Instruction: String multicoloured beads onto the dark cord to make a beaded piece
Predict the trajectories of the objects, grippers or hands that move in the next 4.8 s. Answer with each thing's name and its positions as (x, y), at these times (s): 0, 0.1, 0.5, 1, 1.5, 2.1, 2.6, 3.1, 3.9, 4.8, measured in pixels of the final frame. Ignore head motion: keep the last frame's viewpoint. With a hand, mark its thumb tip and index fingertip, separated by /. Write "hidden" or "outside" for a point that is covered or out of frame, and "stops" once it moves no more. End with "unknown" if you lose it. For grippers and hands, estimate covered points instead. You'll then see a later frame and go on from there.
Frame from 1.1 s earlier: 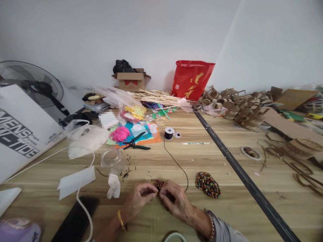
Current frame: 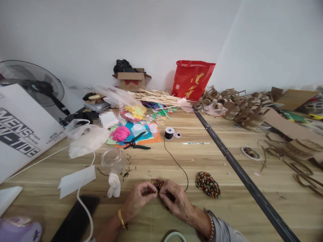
cord strung with multicoloured beads: (164, 202) (164, 202) (164, 204) (164, 204) (166, 206) (166, 206) (159, 194) (166, 206) (166, 206) (165, 202)
left hand: (159, 197)/(156, 194) (159, 197)/(156, 194) (159, 196)/(155, 194) (159, 197)/(155, 194) (159, 197)/(156, 195) (158, 197)/(157, 198) (156, 191)/(154, 194) (156, 191)/(154, 193) (156, 193)/(156, 195) (151, 187)/(152, 191)
right hand: (162, 194)/(161, 198) (162, 194)/(161, 198) (161, 193)/(160, 198) (161, 194)/(160, 199) (159, 196)/(160, 197) (159, 198)/(159, 198) (163, 200)/(162, 198) (161, 195)/(161, 194) (160, 193)/(159, 197) (162, 189)/(160, 192)

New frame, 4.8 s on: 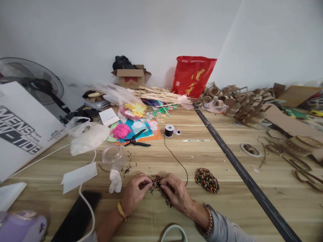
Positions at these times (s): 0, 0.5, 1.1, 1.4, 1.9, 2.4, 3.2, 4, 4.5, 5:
left hand: (151, 183)/(152, 187) (152, 184)/(155, 188) (156, 186)/(159, 189) (156, 185)/(158, 188) (156, 184)/(156, 185) (157, 186)/(158, 186) (157, 189)/(158, 188) stops

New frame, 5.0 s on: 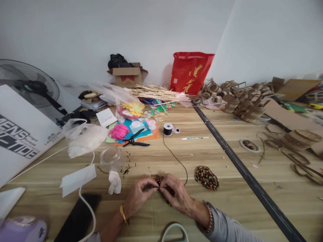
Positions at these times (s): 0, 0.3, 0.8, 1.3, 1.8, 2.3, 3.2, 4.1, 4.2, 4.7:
left hand: (157, 189)/(158, 189) (157, 190)/(158, 189) (156, 189)/(158, 189) (157, 189)/(157, 188) (158, 191)/(157, 189) (157, 189)/(156, 191) (157, 189)/(156, 193) (151, 183)/(151, 187) (150, 184)/(151, 188) (157, 190)/(158, 192)
right hand: (162, 188)/(161, 192) (162, 188)/(161, 192) (160, 189)/(160, 190) (160, 188)/(160, 191) (160, 189)/(160, 192) (160, 191)/(159, 191) (155, 194)/(157, 192) (158, 190)/(159, 193) (158, 189)/(157, 191) (159, 192)/(157, 194)

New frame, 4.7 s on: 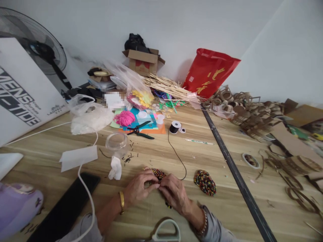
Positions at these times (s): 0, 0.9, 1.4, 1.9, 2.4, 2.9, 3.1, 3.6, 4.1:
left hand: (158, 184)/(159, 186) (156, 179)/(158, 184) (146, 171)/(148, 173) (145, 176)/(149, 177) (148, 178)/(154, 180) (149, 177)/(154, 179) (149, 177)/(153, 179) stops
right hand: (161, 187)/(159, 189) (163, 183)/(159, 185) (164, 180)/(162, 182) (164, 180)/(161, 182) (164, 180)/(160, 180) (164, 179)/(162, 183) (164, 178)/(162, 183) stops

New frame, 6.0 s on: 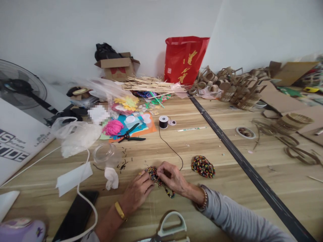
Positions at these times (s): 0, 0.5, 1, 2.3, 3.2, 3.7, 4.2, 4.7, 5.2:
cord strung with multicoloured beads: (168, 191) (167, 192) (164, 192) (164, 193) (164, 193) (164, 193) (165, 194) (155, 185) (164, 194)
left hand: (153, 182)/(154, 187) (151, 178)/(152, 179) (152, 179)/(152, 179) (152, 180)/(154, 180) (152, 179)/(154, 180) (153, 181)/(153, 180) (154, 183)/(152, 182) stops
right hand: (158, 172)/(159, 176) (158, 175)/(157, 178) (157, 179)/(156, 183) (157, 179)/(156, 183) (156, 180)/(156, 183) (156, 180)/(155, 184) (155, 184)/(155, 183) (156, 189)/(159, 189) (155, 182)/(154, 184)

